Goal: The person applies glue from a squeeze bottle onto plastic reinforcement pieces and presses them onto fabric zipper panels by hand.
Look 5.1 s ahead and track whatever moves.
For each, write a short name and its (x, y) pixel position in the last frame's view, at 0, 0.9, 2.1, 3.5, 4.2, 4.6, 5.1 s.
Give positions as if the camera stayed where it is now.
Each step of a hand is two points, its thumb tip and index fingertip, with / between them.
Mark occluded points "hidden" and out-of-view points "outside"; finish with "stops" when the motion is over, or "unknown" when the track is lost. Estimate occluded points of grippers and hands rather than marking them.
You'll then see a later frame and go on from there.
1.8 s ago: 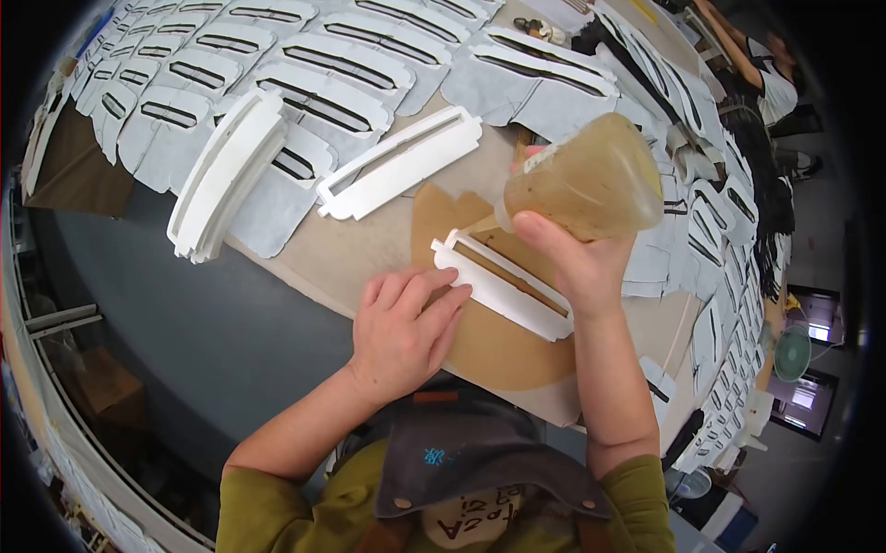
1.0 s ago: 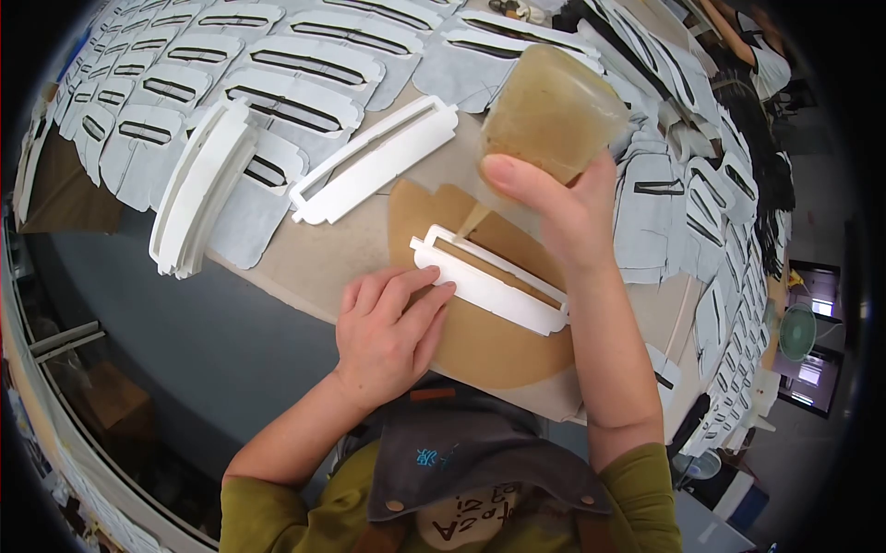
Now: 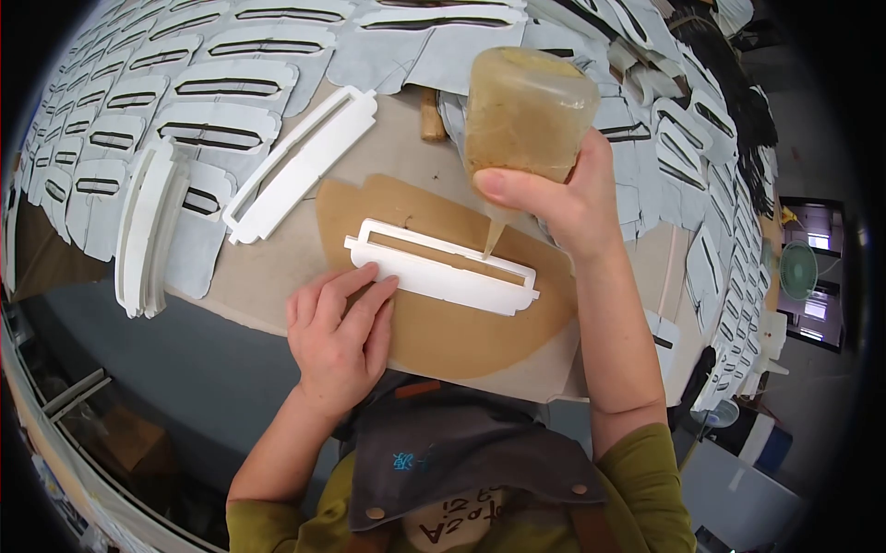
translucent glue squeeze bottle: (526, 122) (662, 233) (760, 241) (426, 145) (513, 181) (791, 311) (696, 386)
left hand: (379, 305)/(389, 282) (380, 306)/(396, 284) (345, 300)/(358, 281) (335, 280)/(345, 266) (340, 277)/(350, 264) (367, 308)/(367, 289) (490, 316)/(500, 307)
right hand: (477, 182)/(492, 117) (638, 234)/(642, 205) (788, 262)/(747, 191) (380, 212)/(399, 134) (493, 246)/(494, 159) (798, 319)/(781, 268) (685, 396)/(699, 375)

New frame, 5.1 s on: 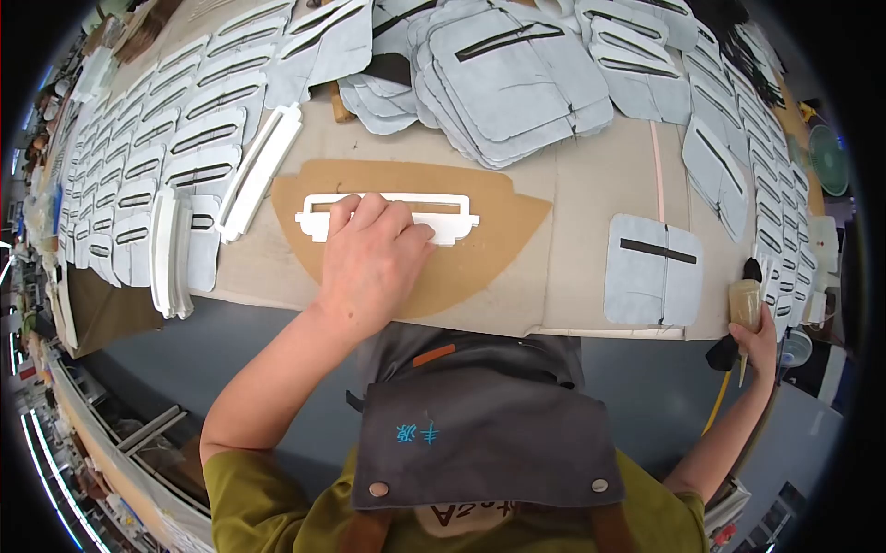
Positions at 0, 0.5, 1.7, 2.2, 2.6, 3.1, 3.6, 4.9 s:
translucent glue squeeze bottle: (745, 310) (739, 291) stops
white slotted reinforcement piece: (388, 221) (387, 221) (394, 215) (162, 199) (419, 155) (659, 285) (680, 251) (645, 246)
left hand: (423, 249)/(425, 236) (422, 239)/(421, 231) (412, 240)/(417, 225) (117, 196)/(123, 196) (497, 127)/(497, 96) (714, 292)/(716, 253) (665, 238)/(649, 208) (628, 221)/(620, 218)
right hand: (734, 323)/(747, 297) (729, 268)/(741, 243) (437, 295)/(443, 255) (459, 292)/(451, 259) (583, 268)/(621, 222) (718, 301)/(734, 290) (728, 270)/(725, 260) (691, 250)/(696, 250)

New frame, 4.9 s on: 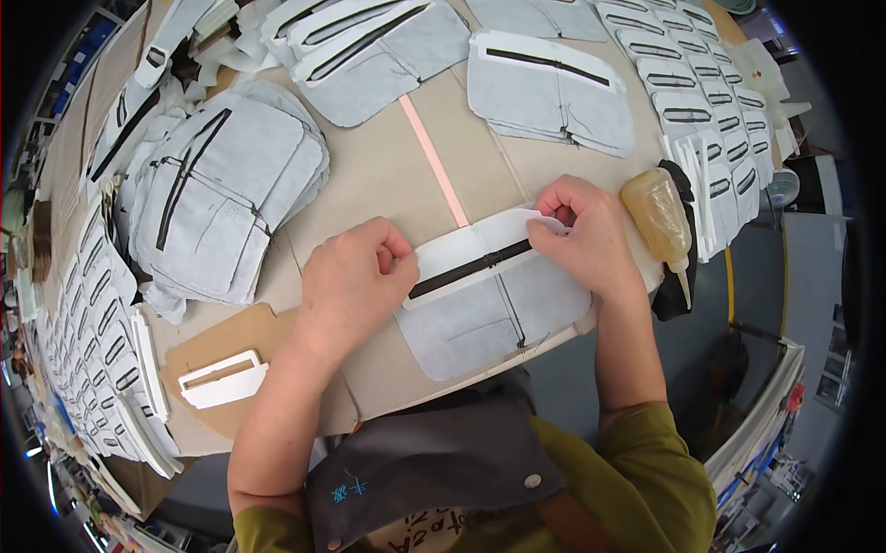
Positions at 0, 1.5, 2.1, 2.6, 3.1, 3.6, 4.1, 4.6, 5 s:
left hand: (404, 262)/(394, 264) (398, 315)/(397, 284) (388, 306)/(384, 279) (374, 290)/(384, 274) (386, 310)/(390, 279) (416, 300)/(424, 266) (496, 273)/(509, 235) (495, 273)/(520, 232) (493, 278)/(525, 231)
right hand: (536, 226)/(547, 218) (535, 225)/(546, 215) (532, 228)/(540, 220) (535, 221)/(546, 215) (535, 222)/(547, 216) (533, 226)/(545, 217) (561, 218)/(570, 193) (556, 219)/(559, 195) (559, 225)/(559, 198)

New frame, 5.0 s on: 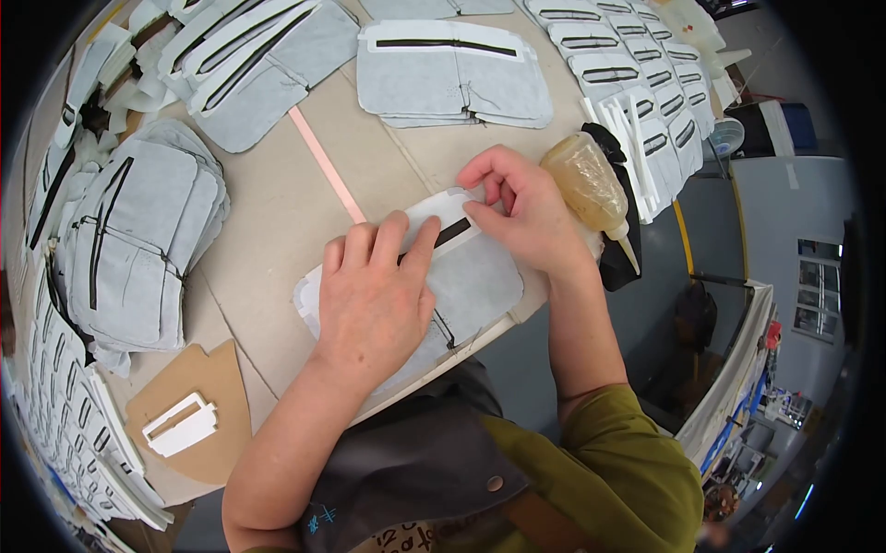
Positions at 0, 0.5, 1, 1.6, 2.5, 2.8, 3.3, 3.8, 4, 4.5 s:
white slotted reinforcement piece: (396, 246) (393, 248) (389, 249) (384, 254) (379, 262) stops
left hand: (408, 281)/(433, 227) (407, 284)/(433, 227) (395, 293)/(410, 240) (380, 331)/(383, 293) (332, 361)/(332, 332) (330, 359)/(331, 330) (331, 358)/(318, 339) (329, 357)/(318, 339) (329, 359)/(316, 341) (388, 322)/(378, 273)
right hand: (473, 212)/(468, 183) (479, 218)/(477, 191) (478, 223)/(478, 201) (425, 266)/(428, 259) (377, 301)/(368, 294) (367, 298)/(358, 298) (318, 289)/(309, 286) (320, 296)/(307, 297) (380, 242)/(369, 229) (393, 235)/(392, 228)

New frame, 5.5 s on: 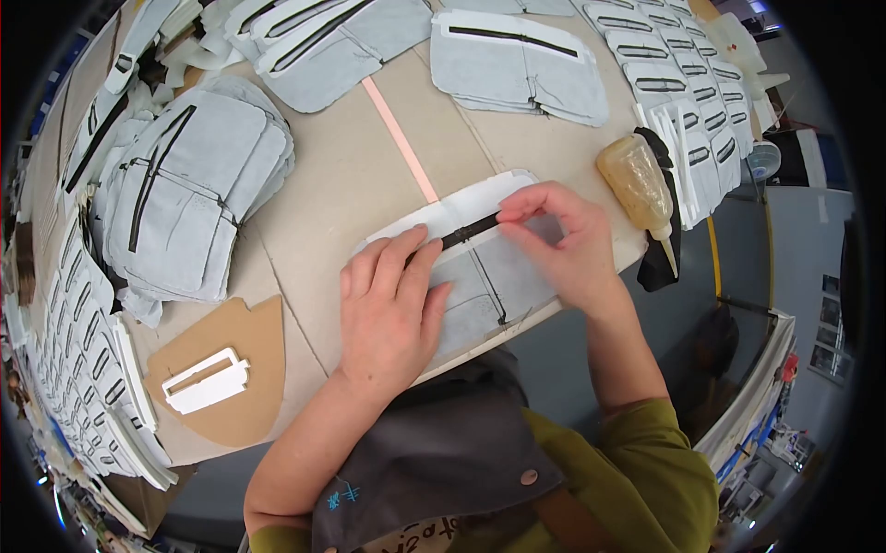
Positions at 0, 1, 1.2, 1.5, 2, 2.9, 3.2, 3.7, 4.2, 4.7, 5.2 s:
left hand: (440, 291)/(433, 247) (385, 328)/(383, 297) (387, 329)/(384, 294) (387, 329)/(382, 291) (386, 330)/(373, 300) (386, 332)/(378, 288) (436, 311)/(445, 259) (482, 273)/(480, 218) (483, 274)/(486, 217) (507, 232)/(519, 194) (503, 230)/(518, 196)
right hand: (508, 224)/(509, 203) (469, 246)/(473, 233) (467, 246)/(474, 231) (466, 244)/(474, 231) (403, 245)/(396, 231) (426, 204)/(422, 193) (548, 191)/(551, 171) (535, 194)/(541, 181) (542, 191)/(545, 178) (545, 204)/(552, 185) (531, 193)/(542, 180)

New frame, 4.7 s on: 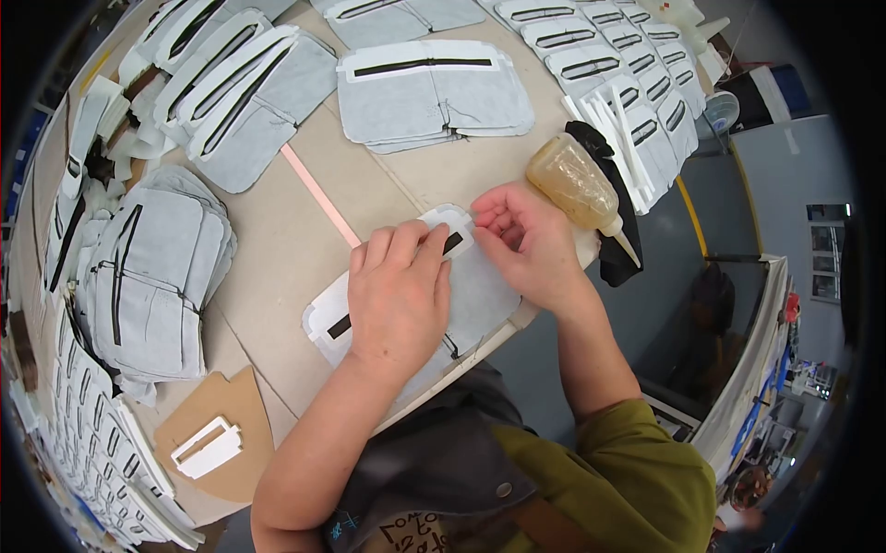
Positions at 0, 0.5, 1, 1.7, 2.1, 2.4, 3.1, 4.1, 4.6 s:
left hand: (441, 269)/(445, 230) (438, 268)/(445, 231) (435, 276)/(438, 236) (381, 315)/(373, 282) (429, 318)/(430, 279) (463, 313)/(461, 270) (462, 320)/(462, 276) (335, 376)/(327, 352) (335, 383)/(318, 357)
right hand: (477, 231)/(479, 211) (460, 224)/(468, 208) (463, 224)/(474, 216) (441, 224)/(461, 207) (469, 246)/(467, 203) (478, 243)/(469, 203) (473, 238)/(465, 207) (470, 230)/(460, 209) (467, 233)/(461, 197)

